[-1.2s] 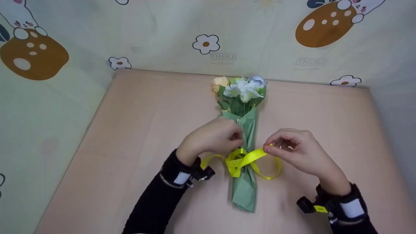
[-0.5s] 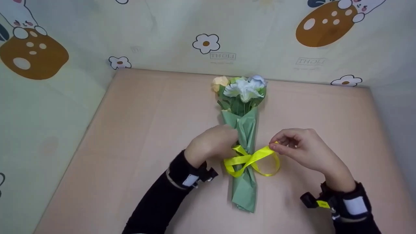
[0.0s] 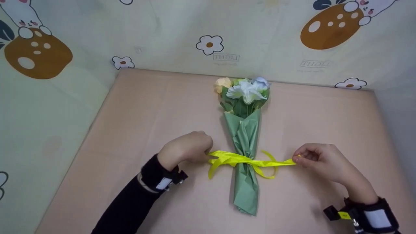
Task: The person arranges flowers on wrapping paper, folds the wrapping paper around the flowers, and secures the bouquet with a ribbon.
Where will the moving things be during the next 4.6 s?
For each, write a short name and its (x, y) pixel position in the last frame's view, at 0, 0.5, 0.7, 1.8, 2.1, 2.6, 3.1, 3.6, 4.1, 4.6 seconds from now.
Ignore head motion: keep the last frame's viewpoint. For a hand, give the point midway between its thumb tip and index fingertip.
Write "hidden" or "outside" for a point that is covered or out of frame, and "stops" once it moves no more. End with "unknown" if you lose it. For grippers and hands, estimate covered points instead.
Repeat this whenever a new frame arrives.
left hand: (205, 160) (189, 160) (186, 161) (195, 155) (185, 158) (194, 162) (194, 169) (181, 167) (177, 165) (178, 164)
right hand: (291, 162) (299, 167) (302, 167) (299, 163) (303, 164) (301, 165) (300, 162) (314, 163) (321, 163) (321, 163)

